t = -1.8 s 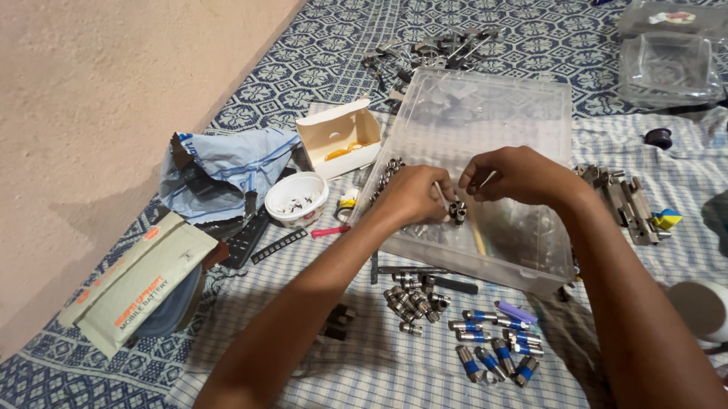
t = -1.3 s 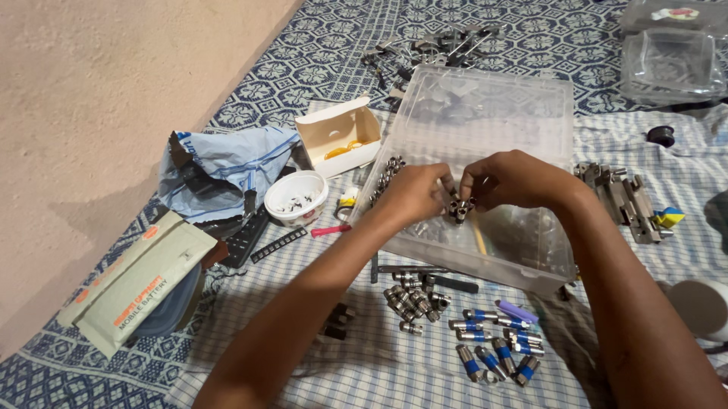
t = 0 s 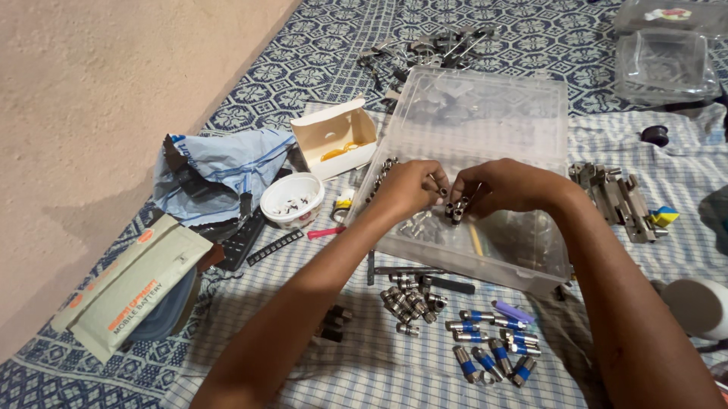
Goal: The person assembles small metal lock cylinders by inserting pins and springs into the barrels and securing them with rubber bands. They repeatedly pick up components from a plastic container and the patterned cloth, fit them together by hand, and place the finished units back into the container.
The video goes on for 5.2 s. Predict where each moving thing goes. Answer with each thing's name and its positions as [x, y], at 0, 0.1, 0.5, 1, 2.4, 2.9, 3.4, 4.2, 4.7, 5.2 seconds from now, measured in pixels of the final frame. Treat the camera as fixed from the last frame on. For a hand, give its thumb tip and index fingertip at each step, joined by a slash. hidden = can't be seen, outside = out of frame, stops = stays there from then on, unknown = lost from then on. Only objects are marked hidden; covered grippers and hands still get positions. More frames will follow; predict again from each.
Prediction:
dark metal cylinder: hidden hidden hidden hidden [307, 305] [333, 293] [323, 279] [448, 178] [435, 199] [458, 202]
short metal cylinder: hidden hidden hidden hidden [335, 313] [356, 299] [378, 277] [475, 206] [466, 208] hidden
left hand: [437, 198]/[444, 187] [438, 202]/[443, 191] [439, 200]/[451, 193] [443, 215]/[449, 196] [383, 210]/[387, 192] [319, 304]/[332, 286] [317, 292]/[323, 277] [442, 188]/[442, 176] [428, 209]/[434, 196] [462, 204]/[467, 192]
right hand: [468, 219]/[456, 202] [467, 219]/[457, 202] [467, 220]/[455, 195] [456, 231]/[457, 196] [447, 188]/[444, 166] [370, 309]/[347, 287] [376, 296]/[367, 279] [482, 224]/[473, 210] [475, 226]/[468, 197] [489, 216]/[481, 184]

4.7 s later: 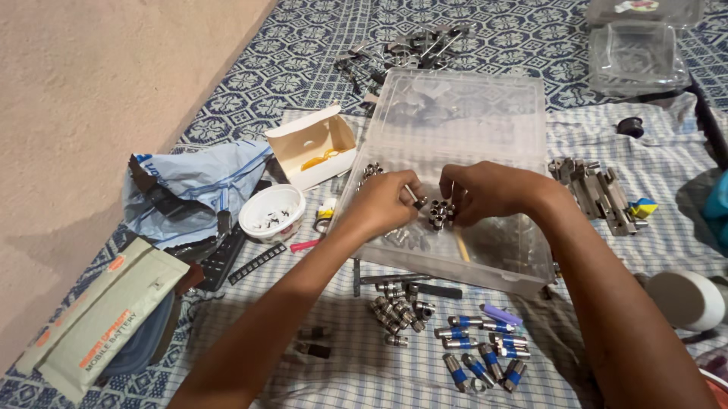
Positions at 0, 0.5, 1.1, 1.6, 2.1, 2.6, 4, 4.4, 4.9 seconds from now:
dark metal cylinder: [419, 201] [440, 204] hidden hidden hidden hidden hidden hidden hidden
left hand: [412, 211]/[418, 197] [444, 205]/[449, 192] [442, 233]/[454, 217] [431, 229]/[429, 196] [430, 231]/[430, 203] [432, 229]/[432, 202] [430, 232]/[431, 204] [431, 233]/[430, 203] [415, 223]/[418, 188]
right hand: [460, 226]/[452, 197] [473, 216]/[464, 183] [474, 229]/[461, 190] [458, 235]/[444, 202] [452, 238]/[438, 205] [453, 239]/[438, 206] [448, 241]/[438, 215] [452, 240]/[438, 216] [454, 230]/[441, 200]

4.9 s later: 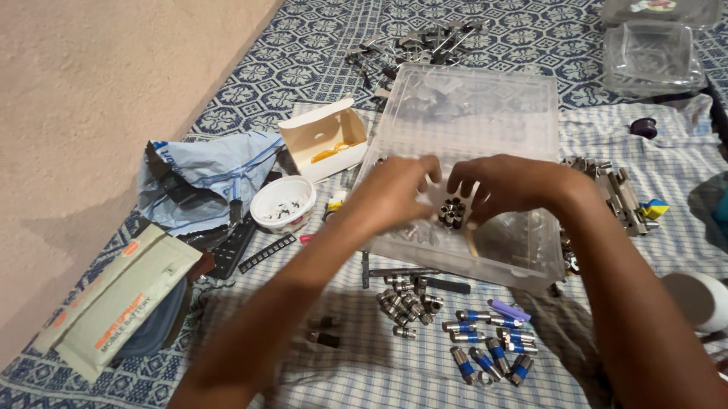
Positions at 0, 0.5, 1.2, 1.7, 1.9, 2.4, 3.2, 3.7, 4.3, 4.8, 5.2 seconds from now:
yellow rubber band: hidden hidden hidden hidden [346, 144] [344, 142] [437, 149] [487, 115] [473, 133] [425, 149] [440, 178]
small white cardboard box: [324, 141] [324, 141] [314, 154] [318, 153] [319, 152] [321, 152] [319, 141] stops
left hand: [427, 215]/[432, 181] [304, 135]/[291, 85] [306, 136]/[306, 127] [302, 136]/[303, 126] [303, 139]/[301, 126] [307, 144]/[304, 124] [425, 139]/[417, 140] [450, 168]/[446, 149] [445, 183]/[454, 151] [398, 203]/[424, 171] [417, 196]/[436, 185]
right hand: [467, 223]/[454, 194] [436, 179]/[433, 152] [373, 158]/[366, 156] [362, 151]/[360, 153] [354, 146]/[350, 142] [352, 145]/[352, 139] [460, 173]/[445, 162] [577, 45]/[553, 116] [607, 55]/[526, 78] [433, 167]/[422, 133] [443, 182]/[433, 181]

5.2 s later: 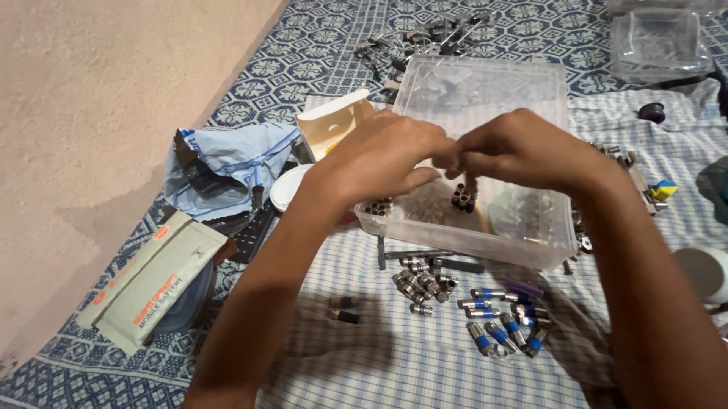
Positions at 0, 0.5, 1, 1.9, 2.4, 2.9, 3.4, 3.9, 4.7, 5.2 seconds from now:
yellow rubber band: [457, 159] [485, 162] [477, 165] [464, 172] [468, 173] [468, 173] [469, 198] [469, 208] stops
left hand: [436, 177]/[454, 166] [470, 179]/[481, 167] [461, 163]/[475, 157] [442, 194]/[440, 183] [443, 203]/[443, 189] [449, 205]/[447, 191] [447, 206]/[446, 190] [457, 208]/[449, 197] [453, 207]/[452, 198] [449, 209]/[453, 200]
right hand: [461, 164]/[450, 164] [480, 171]/[481, 169] [479, 178]/[478, 158] [477, 209]/[482, 176] [482, 212]/[471, 174] [485, 210]/[473, 176] [485, 207]/[469, 182] [476, 205]/[465, 186] [476, 213]/[468, 191] [472, 215]/[466, 191]

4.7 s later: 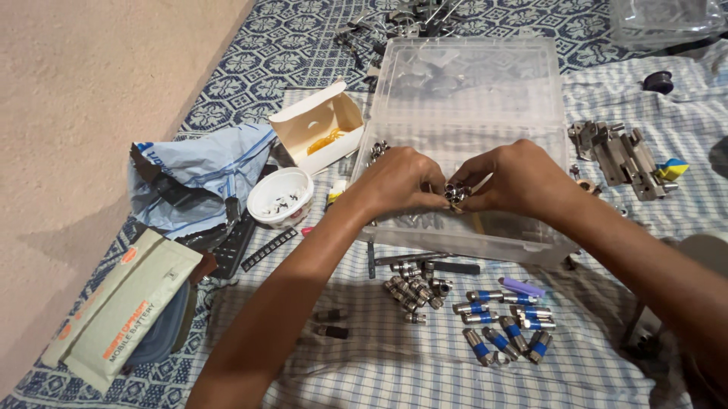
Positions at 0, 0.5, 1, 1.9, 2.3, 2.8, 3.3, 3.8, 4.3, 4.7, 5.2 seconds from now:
bundle of metal cylinders: [456, 195] [455, 196] [452, 196] [456, 201] [457, 196] [452, 194] [401, 156] [381, 161] [396, 170] stops
silver metal cylinder: [329, 315] [329, 315] [329, 315] [329, 315] [329, 315] [329, 315] [329, 315] [329, 315] [346, 302] [352, 293] [373, 284]
black-sleeved metal cylinder: [332, 332] [332, 332] [332, 332] [332, 332] [332, 332] [332, 332] [332, 332] [332, 332] [332, 332] [348, 309] [366, 293]
left hand: [442, 204]/[441, 194] [438, 206]/[442, 196] [439, 207]/[448, 186] [442, 202]/[452, 198] [433, 177]/[436, 171] [366, 139]/[366, 132] [352, 142]/[355, 131] [332, 172]/[333, 158] [339, 310]/[349, 285] [353, 288]/[373, 277] [366, 304]/[388, 282]
right hand: [467, 208]/[458, 185] [463, 211]/[456, 186] [462, 208]/[459, 185] [464, 210]/[458, 191] [457, 214]/[446, 183] [452, 215]/[441, 187] [413, 171]/[414, 143] [383, 171]/[380, 157] [419, 255]/[402, 247] [419, 269]/[400, 263] [429, 257]/[411, 247]

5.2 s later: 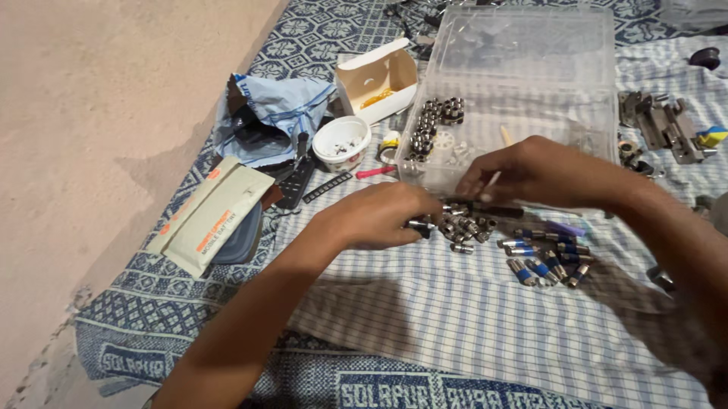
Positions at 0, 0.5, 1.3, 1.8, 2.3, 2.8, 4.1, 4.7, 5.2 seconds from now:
bunch of blue-banded metal cylinders: [544, 251] [544, 251] [550, 254] [549, 258] [549, 261] [552, 236] [516, 143] stops
left hand: [417, 239]/[438, 221] [485, 239]/[494, 224] [518, 259]/[532, 235] [523, 267]/[525, 247] [524, 268]/[527, 252] [529, 246]/[544, 229] [496, 165]/[493, 149] [493, 163]/[494, 145] [495, 164]/[502, 144]
right hand: [478, 200]/[461, 193] [547, 236]/[525, 228] [563, 274]/[553, 242] [556, 281]/[548, 247] [556, 281]/[537, 248] [555, 260]/[545, 246] [520, 155]/[515, 151] [522, 156]/[514, 138] [518, 159]/[517, 145]

